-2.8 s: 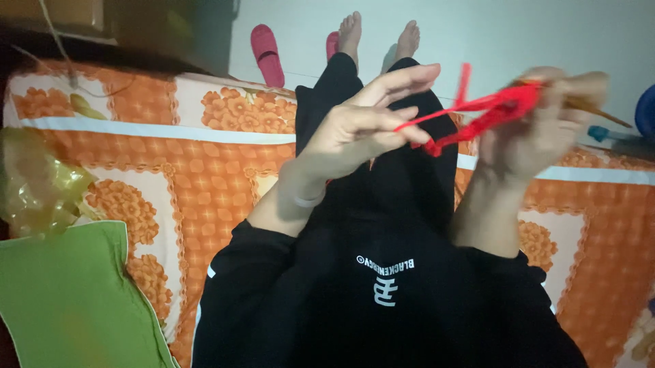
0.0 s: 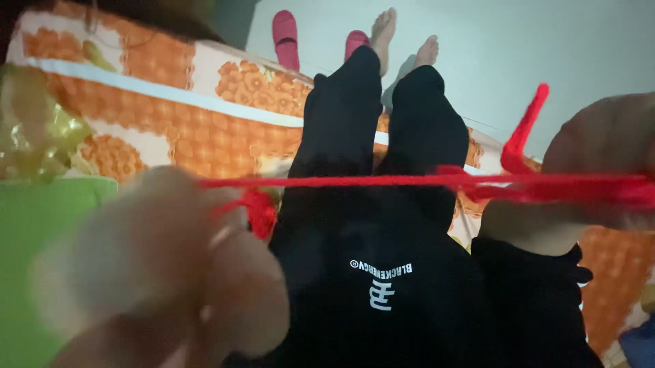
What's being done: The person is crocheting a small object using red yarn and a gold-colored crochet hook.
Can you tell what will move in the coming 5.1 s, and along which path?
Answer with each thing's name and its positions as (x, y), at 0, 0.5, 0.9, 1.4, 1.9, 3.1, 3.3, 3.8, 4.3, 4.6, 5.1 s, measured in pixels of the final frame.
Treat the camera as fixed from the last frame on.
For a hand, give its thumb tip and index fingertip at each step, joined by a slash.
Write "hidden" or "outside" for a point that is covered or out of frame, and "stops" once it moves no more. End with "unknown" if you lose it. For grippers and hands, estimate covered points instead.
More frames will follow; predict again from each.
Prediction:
gold crochet hook: hidden (622, 157) (637, 228) (598, 124) (589, 75) (557, 48) (532, 70) (496, 100) (478, 102) (477, 103) (467, 95)
red yarn crochet piece: hidden (546, 210) (563, 252) (496, 123) (503, 73) (471, 65) (449, 87) (424, 93) (414, 100) (414, 103) (416, 106)

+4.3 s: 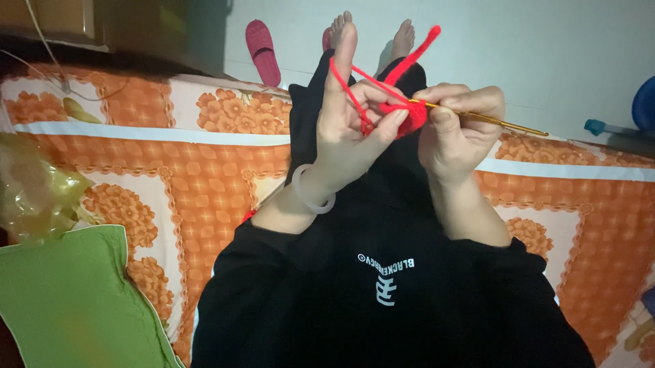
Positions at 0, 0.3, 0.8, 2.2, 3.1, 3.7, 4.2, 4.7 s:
gold crochet hook: (479, 118) (478, 118) (467, 106) (454, 121) (459, 88) (458, 110) (444, 118) (437, 138)
red yarn crochet piece: (407, 117) (407, 119) (409, 122) (404, 109) (412, 101) (406, 119) (401, 129) (398, 146)
left hand: (404, 112)/(350, 36) (404, 115)/(349, 37) (401, 117)/(352, 54) (400, 100)/(339, 40) (407, 91)/(323, 7) (405, 110)/(335, 20) (400, 124)/(324, 38) (398, 141)/(339, 59)
right hand: (438, 110)/(448, 104) (438, 114)/(450, 108) (440, 109)/(445, 106) (419, 104)/(435, 107) (440, 86)/(443, 87) (427, 110)/(436, 108) (423, 122)/(428, 118) (419, 141)/(424, 137)

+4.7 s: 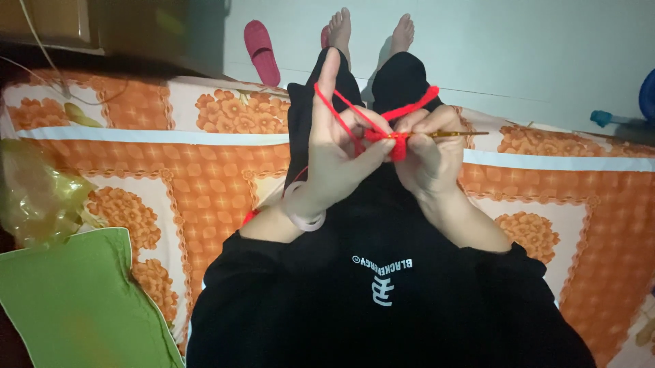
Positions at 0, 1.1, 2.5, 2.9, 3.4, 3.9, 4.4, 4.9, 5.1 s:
gold crochet hook: (432, 134) (445, 133) (465, 132) (460, 146) (429, 149) (438, 135) (482, 133) (476, 143) (465, 144)
red yarn crochet piece: (392, 143) (387, 143) (374, 160) (385, 141) (389, 137) (390, 133) (416, 156) (411, 159) (413, 147)
left hand: (391, 138)/(330, 57) (387, 138)/(327, 52) (379, 147)/(373, 55) (387, 136)/(340, 44) (397, 137)/(332, 58) (391, 138)/(328, 64) (381, 123)/(369, 129) (396, 156)/(397, 91) (410, 158)/(386, 75)
right hand: (413, 137)/(419, 134) (418, 136)/(425, 130) (421, 139)/(425, 134) (420, 141)/(428, 137) (407, 144)/(416, 136) (417, 134)/(423, 129) (454, 140)/(458, 133) (439, 150)/(446, 142) (430, 145)/(440, 138)

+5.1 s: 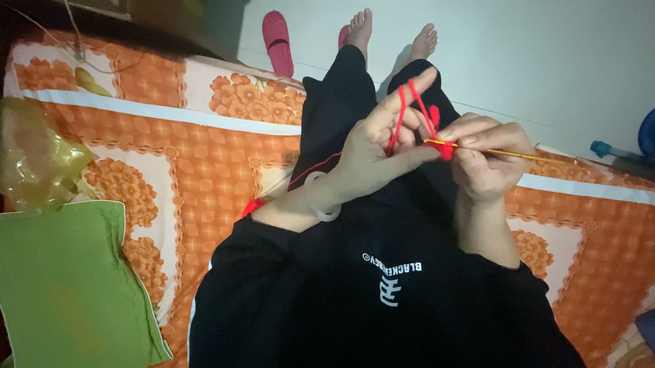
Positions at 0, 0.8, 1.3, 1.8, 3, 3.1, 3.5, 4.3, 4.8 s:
gold crochet hook: (491, 151) (470, 154) (460, 124) (451, 102) (477, 136) (474, 138) (478, 144) (481, 163) (485, 147)
red yarn crochet piece: (440, 148) (423, 133) (414, 110) (422, 110) (405, 136) (404, 138) (403, 141) (394, 143) (391, 133)
left hand: (438, 158)/(424, 74) (423, 139)/(396, 64) (422, 118)/(392, 81) (417, 111)/(370, 51) (408, 130)/(381, 47) (408, 129)/(383, 46) (406, 131)/(391, 46) (397, 135)/(408, 53) (402, 128)/(422, 49)
right hand: (456, 148)/(466, 143) (441, 138)/(451, 138) (430, 107)/(443, 117) (445, 104)/(446, 103) (444, 134)/(450, 128) (446, 135)/(450, 131) (447, 140)/(452, 135) (445, 152)/(437, 147) (450, 139)/(455, 134)

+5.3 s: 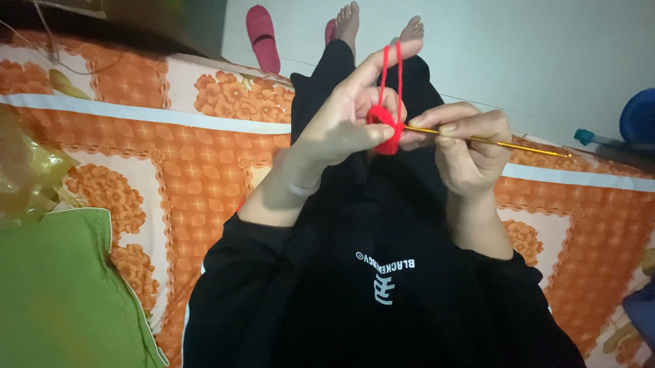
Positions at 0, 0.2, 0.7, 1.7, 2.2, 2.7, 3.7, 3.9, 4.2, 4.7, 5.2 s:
gold crochet hook: (483, 141) (478, 135) (482, 137) (469, 161) (470, 145) (471, 152) (482, 152) (484, 154) (485, 153) (478, 134) (474, 140)
red yarn crochet piece: (386, 131) (382, 135) (389, 120) (394, 131) (397, 132) (401, 131) (397, 132) stops
left hand: (398, 131)/(416, 45) (391, 134)/(428, 53) (397, 120)/(403, 31) (414, 137)/(396, 41) (421, 137)/(392, 45) (420, 134)/(391, 58) (416, 138)/(389, 50) (414, 137)/(391, 53) (411, 136)/(393, 51) (405, 137)/(416, 48) (404, 133)/(411, 48)
right hand: (445, 134)/(451, 129) (446, 132)/(450, 128) (447, 129)/(454, 124) (418, 138)/(441, 139) (430, 134)/(449, 135) (428, 131)/(444, 132) (441, 140)/(455, 137) (441, 142)/(455, 139) (443, 142)/(454, 138) (442, 135)/(450, 129) (440, 137)/(450, 131)

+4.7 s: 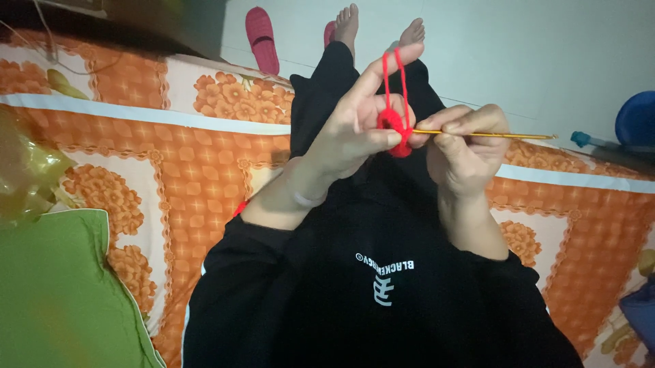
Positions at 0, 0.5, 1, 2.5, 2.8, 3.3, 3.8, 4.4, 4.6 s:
gold crochet hook: (478, 134) (474, 139) (449, 148) (461, 125) (461, 133) (452, 150) (451, 119) (438, 108) (445, 114)
red yarn crochet piece: (395, 133) (396, 130) (400, 127) (404, 118) (399, 118) (394, 123) (399, 114) (394, 113) (391, 116)
left hand: (406, 135)/(416, 48) (405, 132)/(411, 48) (418, 131)/(383, 50) (414, 121)/(375, 45) (414, 119)/(369, 42) (411, 122)/(375, 67) (417, 117)/(376, 76) (409, 107)/(355, 45) (411, 114)/(353, 40)
right hand: (442, 134)/(450, 129) (440, 136)/(451, 131) (431, 139)/(437, 134) (435, 122)/(442, 116) (429, 122)/(436, 120) (424, 119)/(434, 124) (428, 103)/(438, 115) (434, 109)/(432, 110) (433, 115)/(436, 114)

